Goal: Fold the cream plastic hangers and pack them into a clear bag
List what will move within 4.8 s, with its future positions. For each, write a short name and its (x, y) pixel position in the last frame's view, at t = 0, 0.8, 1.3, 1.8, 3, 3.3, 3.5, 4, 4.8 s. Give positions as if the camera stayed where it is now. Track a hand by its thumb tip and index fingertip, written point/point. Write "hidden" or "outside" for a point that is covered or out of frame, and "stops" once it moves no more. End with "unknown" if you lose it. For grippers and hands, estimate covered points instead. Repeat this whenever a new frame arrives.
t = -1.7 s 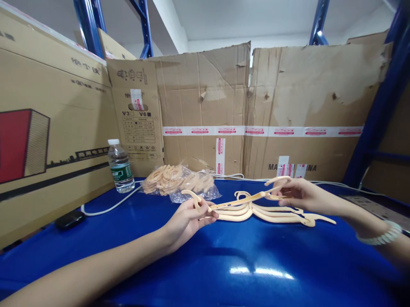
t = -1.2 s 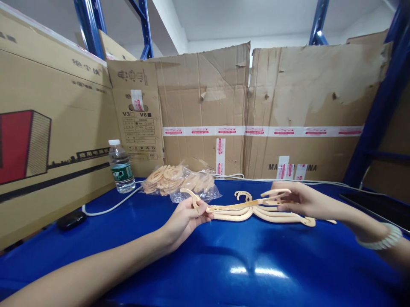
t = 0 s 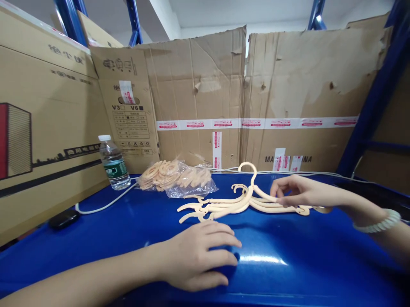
cream folding plastic hanger: (250, 191) (247, 205) (244, 201) stops
empty clear plastic bag: (191, 181) (191, 181) (191, 181) (191, 181) (159, 147) (167, 163) (168, 163) (168, 159) (168, 159)
left hand: (230, 280)/(251, 273) (223, 255)/(236, 220) (218, 253)/(227, 214) (220, 249)/(231, 227) (146, 155)/(151, 151) (156, 171)/(158, 174) (161, 173)/(165, 167) (221, 254)/(231, 218) (216, 249)/(235, 237)
right hand: (279, 205)/(277, 204) (275, 214)/(266, 205) (269, 206)/(259, 205) (268, 205)/(257, 199) (268, 198)/(260, 191) (267, 190)/(262, 184) (268, 183)/(264, 179) (259, 207)/(254, 191) (277, 207)/(275, 208)

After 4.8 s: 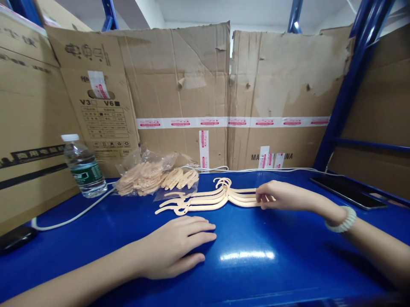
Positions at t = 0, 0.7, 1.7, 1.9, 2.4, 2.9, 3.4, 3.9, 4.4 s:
cream folding plastic hanger: (227, 198) (228, 195) (225, 191) (224, 191) (225, 191) (219, 185) (223, 228) (218, 225) (223, 229)
left hand: (202, 256)/(221, 241) (206, 263)/(227, 242) (198, 218)/(196, 194) (195, 212)/(199, 201) (193, 200)/(192, 198) (190, 195)/(188, 194) (202, 209)/(195, 197) (207, 224)/(208, 211) (210, 239)/(216, 206)
right hand: (263, 205)/(261, 206) (260, 207)/(261, 207) (252, 205)/(253, 204) (255, 210)/(251, 206) (258, 190)/(259, 194) (254, 189)/(250, 181) (241, 214)/(241, 205) (241, 236)/(222, 217) (243, 245)/(223, 219)

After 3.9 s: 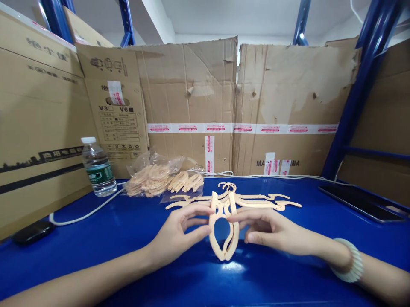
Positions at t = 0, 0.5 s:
left hand: (213, 227)/(214, 214) (216, 242)/(221, 210)
right hand: (247, 240)/(227, 221) (248, 249)/(228, 222)

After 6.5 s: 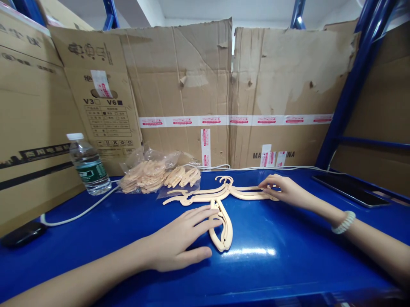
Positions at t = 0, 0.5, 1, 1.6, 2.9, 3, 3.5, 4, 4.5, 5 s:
cream folding plastic hanger: (229, 190) (229, 190) (229, 191) (231, 184) (222, 187) (222, 187) (222, 188) (219, 184) (224, 188) (228, 219)
left hand: (211, 256)/(225, 224) (204, 225)/(215, 218) (198, 221)/(207, 223) (191, 217)/(204, 215) (202, 207)/(205, 201) (201, 206)/(203, 201) (200, 205)/(202, 199) (201, 204)/(202, 198) (200, 203)/(200, 196) (206, 206)/(200, 194)
right hand: (263, 189)/(260, 190) (260, 194)/(258, 195) (261, 196)/(262, 198) (263, 190)/(268, 192) (258, 199)/(254, 197) (259, 197)/(252, 197) (266, 195)/(256, 195) (262, 192)/(252, 188) (260, 190)/(253, 182) (256, 188)/(256, 182)

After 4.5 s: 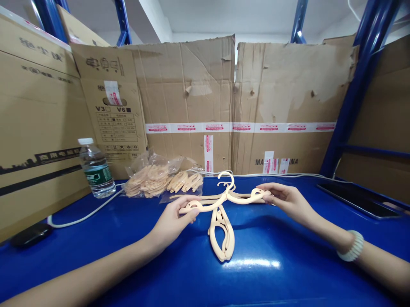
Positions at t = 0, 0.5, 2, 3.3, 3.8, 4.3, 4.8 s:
cream folding plastic hanger: (222, 235) (222, 235) (222, 235) (219, 227) stops
cream folding plastic hanger: (226, 194) (230, 226) (227, 223) (241, 225) stops
left hand: (202, 209)/(202, 201) (208, 212)/(203, 200) (216, 257)/(224, 209) (213, 264)/(234, 252) (213, 260)/(233, 250) (213, 242)/(226, 236) (205, 220)/(198, 223)
right hand: (262, 197)/(255, 188) (258, 195)/(259, 189) (258, 241)/(235, 223) (254, 252)/(241, 228) (254, 252)/(243, 228) (251, 236)/(249, 224) (252, 221)/(260, 221)

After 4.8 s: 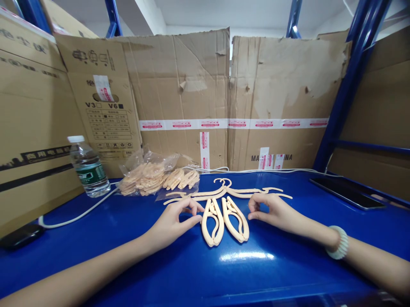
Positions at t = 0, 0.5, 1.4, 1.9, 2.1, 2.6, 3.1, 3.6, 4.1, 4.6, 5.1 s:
cream folding plastic hanger: (226, 189) (226, 189) (226, 189) (226, 189) (226, 190) (226, 190) (225, 190) (228, 180) (230, 168) (218, 188) (220, 190)
left hand: (201, 216)/(194, 219) (201, 214)/(195, 218) (198, 207)/(190, 216) (197, 209)/(199, 210) (196, 209)/(198, 211) (193, 211)/(199, 214) (195, 216)/(201, 221) (195, 213)/(201, 215) (194, 203)/(183, 181) (196, 208)/(202, 202) (196, 206)/(197, 198)
right hand: (247, 215)/(254, 215) (247, 212)/(251, 216) (250, 202)/(253, 207) (257, 196)/(254, 195) (260, 194)/(255, 192) (257, 196)/(253, 193) (257, 195)/(257, 200) (258, 191)/(263, 192) (260, 186)/(256, 184) (254, 200)/(246, 199) (266, 195)/(253, 195)

